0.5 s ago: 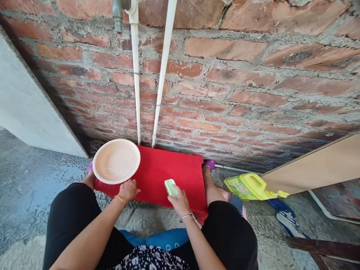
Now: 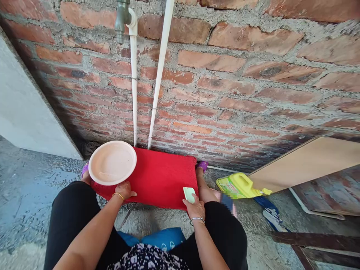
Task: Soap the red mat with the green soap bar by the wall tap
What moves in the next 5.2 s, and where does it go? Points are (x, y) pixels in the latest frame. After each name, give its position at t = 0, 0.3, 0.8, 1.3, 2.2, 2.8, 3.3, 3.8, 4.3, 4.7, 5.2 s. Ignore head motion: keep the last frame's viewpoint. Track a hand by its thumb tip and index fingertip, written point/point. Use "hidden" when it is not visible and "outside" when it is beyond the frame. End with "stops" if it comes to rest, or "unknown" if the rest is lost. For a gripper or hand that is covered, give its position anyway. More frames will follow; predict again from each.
pale green soap bar: (190, 195) (176, 194) (186, 200) (171, 190) (168, 184) (165, 183) (176, 180) (186, 182) (189, 183) (170, 181) (183, 182)
right hand: (178, 200)/(182, 191) (175, 201)/(178, 193) (182, 205)/(187, 199) (171, 198)/(174, 191) (169, 188)/(172, 186) (164, 188)/(167, 184) (172, 186)/(175, 182) (179, 185)/(185, 183) (182, 186)/(187, 185) (170, 187)/(173, 182) (178, 186)/(184, 184)

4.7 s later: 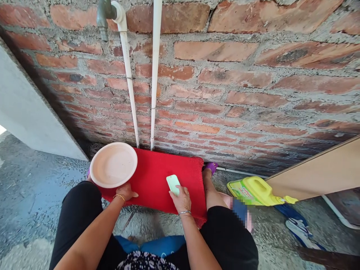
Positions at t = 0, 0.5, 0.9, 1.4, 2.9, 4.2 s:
pale green soap bar: (173, 184) (188, 186) (162, 181) (166, 178) (185, 178) (191, 181)
right hand: (173, 191)/(176, 186) (182, 191)/(189, 188) (164, 190)/(165, 184) (166, 186)/(169, 181) (180, 182)/(184, 182) (185, 183)/(190, 184)

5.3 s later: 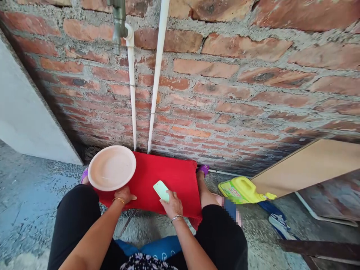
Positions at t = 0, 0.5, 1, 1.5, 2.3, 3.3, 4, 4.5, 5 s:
pale green soap bar: (161, 191) (185, 197) (166, 194) (177, 190) (165, 190) (171, 186) (160, 189) (174, 188) (176, 187)
right hand: (163, 200)/(166, 193) (181, 203)/(187, 200) (169, 205)/(169, 198) (176, 199)/(178, 195) (166, 200)/(167, 194) (162, 196)/(165, 192) (160, 199)/(161, 193) (167, 195)/(169, 192) (170, 195)/(170, 193)

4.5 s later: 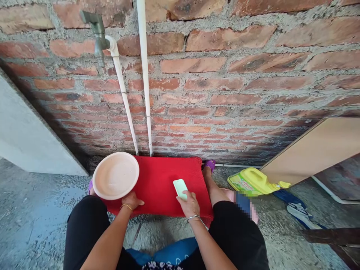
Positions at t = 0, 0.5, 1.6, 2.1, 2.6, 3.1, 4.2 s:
pale green soap bar: (181, 189) (183, 188) (160, 197) (154, 201) (157, 197) (172, 190) (179, 188)
right hand: (174, 197)/(176, 193) (178, 197)/(177, 195) (165, 209)/(165, 201) (160, 213)/(158, 203) (162, 208)/(161, 201) (172, 201)/(173, 196) (176, 198)/(178, 194)

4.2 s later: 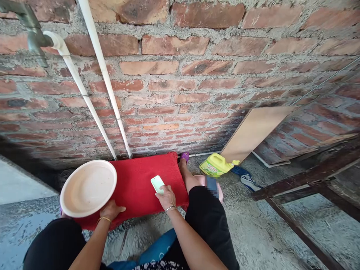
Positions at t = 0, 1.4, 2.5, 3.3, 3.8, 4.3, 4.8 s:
pale green soap bar: (158, 184) (144, 177) (137, 174) (153, 182) (142, 187) (131, 193) (156, 186)
left hand: (123, 208)/(116, 206) (124, 208)/(116, 205) (125, 208)/(117, 204) (127, 208)/(119, 201) (121, 210)/(113, 205) (119, 217)/(115, 209) (119, 215)/(116, 209)
right hand: (156, 195)/(158, 190) (143, 186)/(145, 181) (137, 182)/(139, 177) (150, 188)/(154, 187) unknown

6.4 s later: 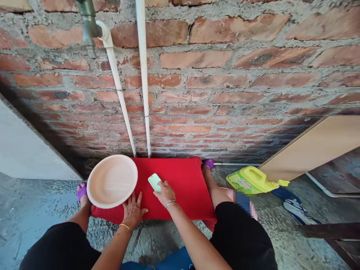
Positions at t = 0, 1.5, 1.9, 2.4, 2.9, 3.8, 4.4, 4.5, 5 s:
pale green soap bar: (155, 182) (159, 171) (159, 167) (178, 163) (156, 160) (200, 170) (201, 174) (185, 172) (164, 175)
right hand: (156, 192)/(158, 185) (169, 177)/(172, 174) (158, 174)/(161, 169) (176, 169)/(180, 165) (161, 163)/(164, 161) (197, 175)/(200, 173) (195, 178)/(199, 176) (182, 179)/(185, 175) (164, 182)/(165, 178)

